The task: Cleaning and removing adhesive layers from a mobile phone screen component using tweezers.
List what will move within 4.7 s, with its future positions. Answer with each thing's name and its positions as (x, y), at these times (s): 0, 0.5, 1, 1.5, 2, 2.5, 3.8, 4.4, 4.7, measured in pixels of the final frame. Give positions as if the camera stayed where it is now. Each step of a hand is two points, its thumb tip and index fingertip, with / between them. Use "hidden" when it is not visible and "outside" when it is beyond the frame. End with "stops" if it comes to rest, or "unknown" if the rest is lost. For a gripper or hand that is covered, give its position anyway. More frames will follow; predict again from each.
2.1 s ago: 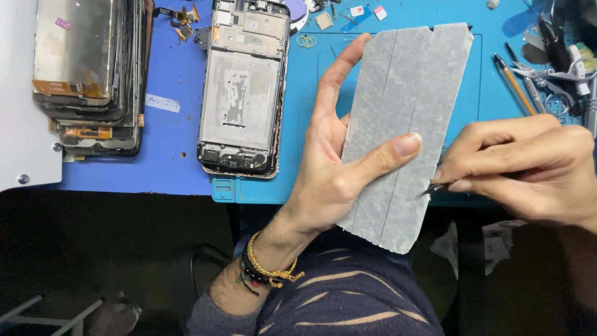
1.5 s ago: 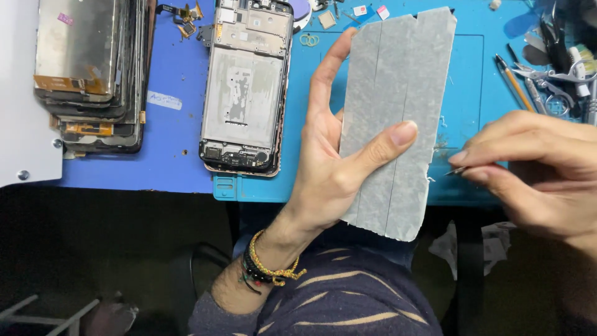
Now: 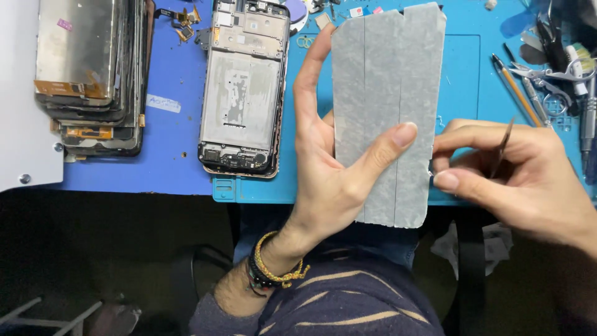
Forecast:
phone screen panel covered in grey-white tape: (385, 117) (392, 113) (376, 108) (365, 107) (372, 113) (378, 121) (458, 49) (458, 49) (463, 47)
thin metal tweezers: (501, 152) (472, 156) (463, 177) (465, 150) (466, 128) (505, 115) (543, 83) (549, 75) (560, 72)
left hand: (406, 130)/(324, 45) (417, 132)/(330, 51) (399, 120)/(310, 42) (387, 114)/(303, 44) (395, 117)/(313, 43) (403, 128)/(313, 19) (371, 99)/(408, 85) (394, 117)/(396, 141) (366, 98)/(370, 99)
right hand: (444, 173)/(437, 160) (435, 168)/(440, 165) (429, 148)/(444, 156) (459, 127)/(457, 115) (436, 130)/(472, 135) (480, 128)/(469, 103) (503, 94)/(488, 107) (508, 93)/(495, 97) (515, 90)/(500, 95)

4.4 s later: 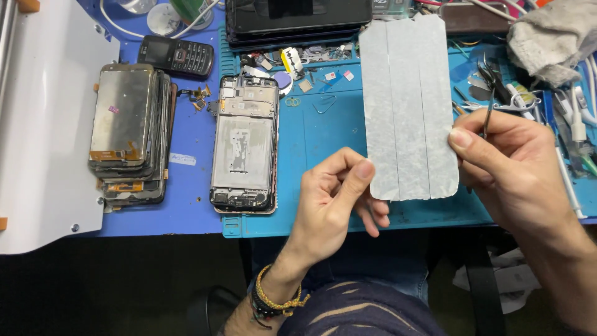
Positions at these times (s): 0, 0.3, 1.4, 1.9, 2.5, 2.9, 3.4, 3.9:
phone screen panel covered in grey-white tape: (409, 109) (415, 106) (366, 156) (342, 152) (341, 142) (339, 144) (336, 146) (333, 148)
thin metal tweezers: (487, 121) (494, 120) hidden hidden (437, 165) (418, 142) (416, 139) (424, 138)
left hand: (364, 166)/(372, 184) (339, 153)/(345, 152) (347, 159)/(349, 125) (350, 161)/(355, 145) (355, 159)/(356, 141) (356, 153)/(353, 140) (355, 154)/(348, 137) (347, 154)/(346, 139)
right hand: (459, 138)/(451, 142) (462, 135)/(453, 139) (416, 176)/(416, 178) (405, 166)/(397, 173) (410, 179)/(404, 180) (395, 167)/(395, 168) (390, 162)/(393, 170) (401, 163)/(397, 155)

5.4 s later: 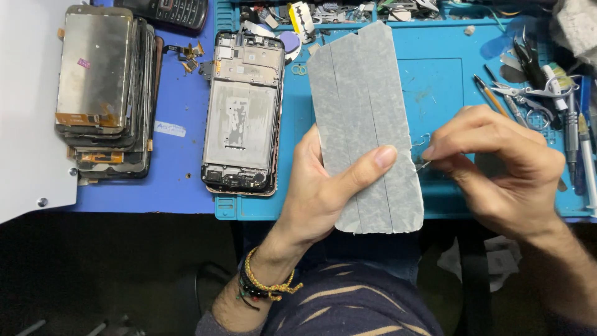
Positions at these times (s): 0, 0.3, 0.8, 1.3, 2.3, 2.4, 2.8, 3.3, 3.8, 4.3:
thin metal tweezers: (427, 163) (424, 170) (427, 180) (426, 169) hidden hidden hidden (487, 147) stops
left hand: (387, 154)/(383, 127) (389, 160)/(385, 131) (389, 157)/(385, 133) (389, 153)/(387, 133) (400, 157)/(383, 127) (398, 154)/(381, 127) (393, 149)/(379, 127) (388, 144)/(378, 120) stops
right hand: (440, 155)/(440, 149) (436, 162)/(434, 155) (448, 171)/(440, 163) (442, 155)/(442, 153) (419, 176)/(425, 173) (416, 172)/(423, 171) (418, 164)/(424, 168) (440, 162)/(443, 161) (452, 155)/(462, 160) (450, 161)/(446, 151)

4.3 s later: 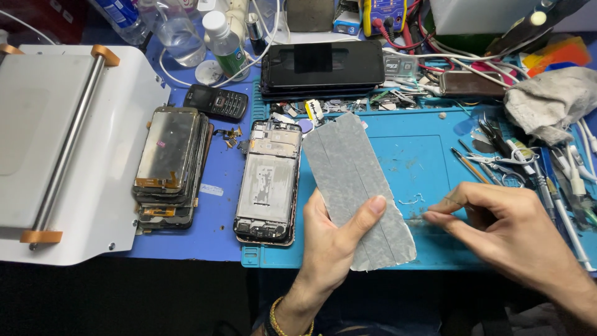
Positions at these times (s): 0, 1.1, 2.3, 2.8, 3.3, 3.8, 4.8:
thin metal tweezers: (469, 213) (459, 218) (430, 220) (417, 227) (414, 227) (414, 236) (415, 233)
left hand: (379, 202)/(373, 186) (378, 204)/(372, 187) (365, 204)/(369, 186) (366, 205)/(372, 191) (365, 206)/(371, 192) (368, 207)/(375, 199) (367, 205)/(375, 199)
right hand: (443, 223)/(437, 214) (440, 237)/(444, 229) (437, 212)/(439, 205) (420, 221)/(424, 214) (416, 221)/(425, 211) (423, 233)/(430, 226) (419, 225)/(425, 215)

